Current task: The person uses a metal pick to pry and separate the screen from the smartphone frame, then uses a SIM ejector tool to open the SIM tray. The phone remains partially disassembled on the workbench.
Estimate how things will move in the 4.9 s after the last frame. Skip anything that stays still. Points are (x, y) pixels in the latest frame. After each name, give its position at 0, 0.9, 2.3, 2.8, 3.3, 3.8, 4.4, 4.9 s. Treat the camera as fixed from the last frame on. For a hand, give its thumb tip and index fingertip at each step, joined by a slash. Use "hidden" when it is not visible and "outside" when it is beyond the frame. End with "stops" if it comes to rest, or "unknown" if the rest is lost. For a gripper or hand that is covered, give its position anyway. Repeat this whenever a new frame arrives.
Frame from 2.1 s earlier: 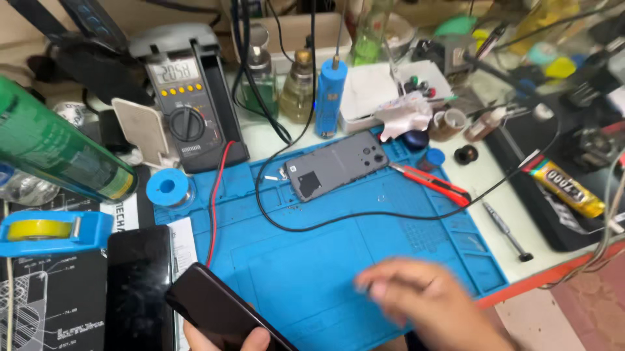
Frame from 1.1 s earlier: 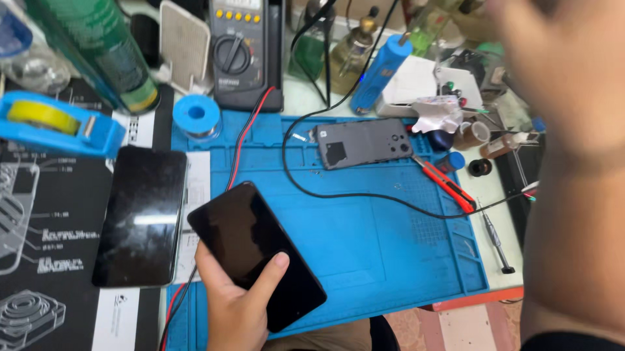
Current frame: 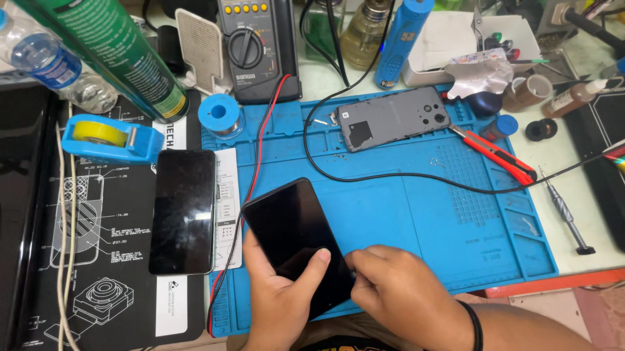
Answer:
black smartphone: (298, 246) (296, 246) (285, 253) (296, 257) (309, 261) (318, 261) (333, 262) (333, 255)
left hand: (324, 255)/(270, 211) (318, 253)/(266, 204) (317, 269)/(258, 212) (331, 279)/(271, 212) (341, 281)/(289, 214) (348, 284)/(304, 208) (358, 305)/(321, 217) (367, 283)/(294, 182)
right hand: (357, 279)/(353, 266) (410, 161)/(406, 154) (352, 308)/(353, 296) (357, 305)/(341, 262) (353, 277)/(336, 237) (359, 256)/(344, 206) (386, 238)/(374, 217) (386, 269)/(383, 242)

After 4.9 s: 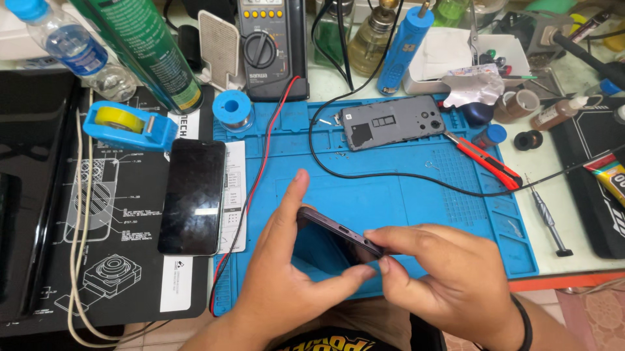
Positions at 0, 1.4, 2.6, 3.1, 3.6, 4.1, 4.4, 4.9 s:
black smartphone: (332, 244) (353, 243) (305, 216) (310, 214) (306, 211) (308, 220) stops
left hand: (362, 272)/(300, 175) (357, 274)/(301, 200) (336, 233)/(253, 176) (355, 240)/(269, 164) (348, 234)/(266, 163) (328, 230)/(286, 172) (328, 232)/(291, 172) (331, 235)/(291, 167)
right hand: (381, 260)/(379, 233) (406, 250)/(395, 209) (373, 290)/(371, 268) (368, 292)/(363, 269) (361, 285)/(357, 266) (354, 279)/(349, 253) (353, 276)/(345, 236) (347, 269)/(343, 228)

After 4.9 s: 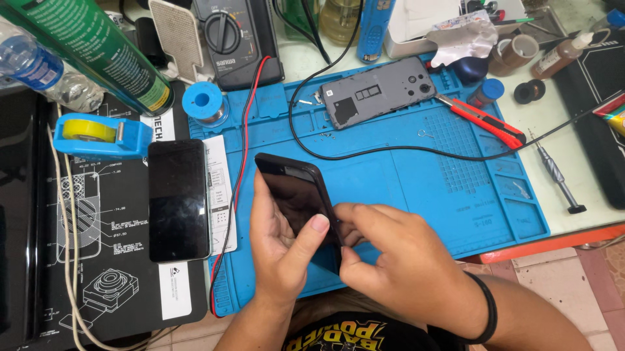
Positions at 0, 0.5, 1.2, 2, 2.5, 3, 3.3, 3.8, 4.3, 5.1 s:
black smartphone: (301, 210) (320, 217) (331, 223) (350, 234) (345, 247) (328, 227) (328, 225) (335, 213) (338, 219) (338, 223)
left hand: (323, 221)/(274, 155) (345, 235)/(291, 158) (361, 249)/(288, 163) (363, 267)/(349, 183) (360, 265)/(363, 205) (351, 243)/(362, 216) (347, 238)/(362, 215) (355, 232)/(376, 204) (361, 253)/(281, 164) (342, 227)/(275, 179)
right hand: (345, 253)/(336, 211) (359, 232)/(349, 167) (390, 229)/(385, 203) (416, 258)/(387, 226) (412, 264)/(385, 230) (411, 263)/(386, 237) (419, 270)/(391, 240) (409, 267)/(384, 240) (414, 261)/(392, 235) (413, 271)/(397, 252)

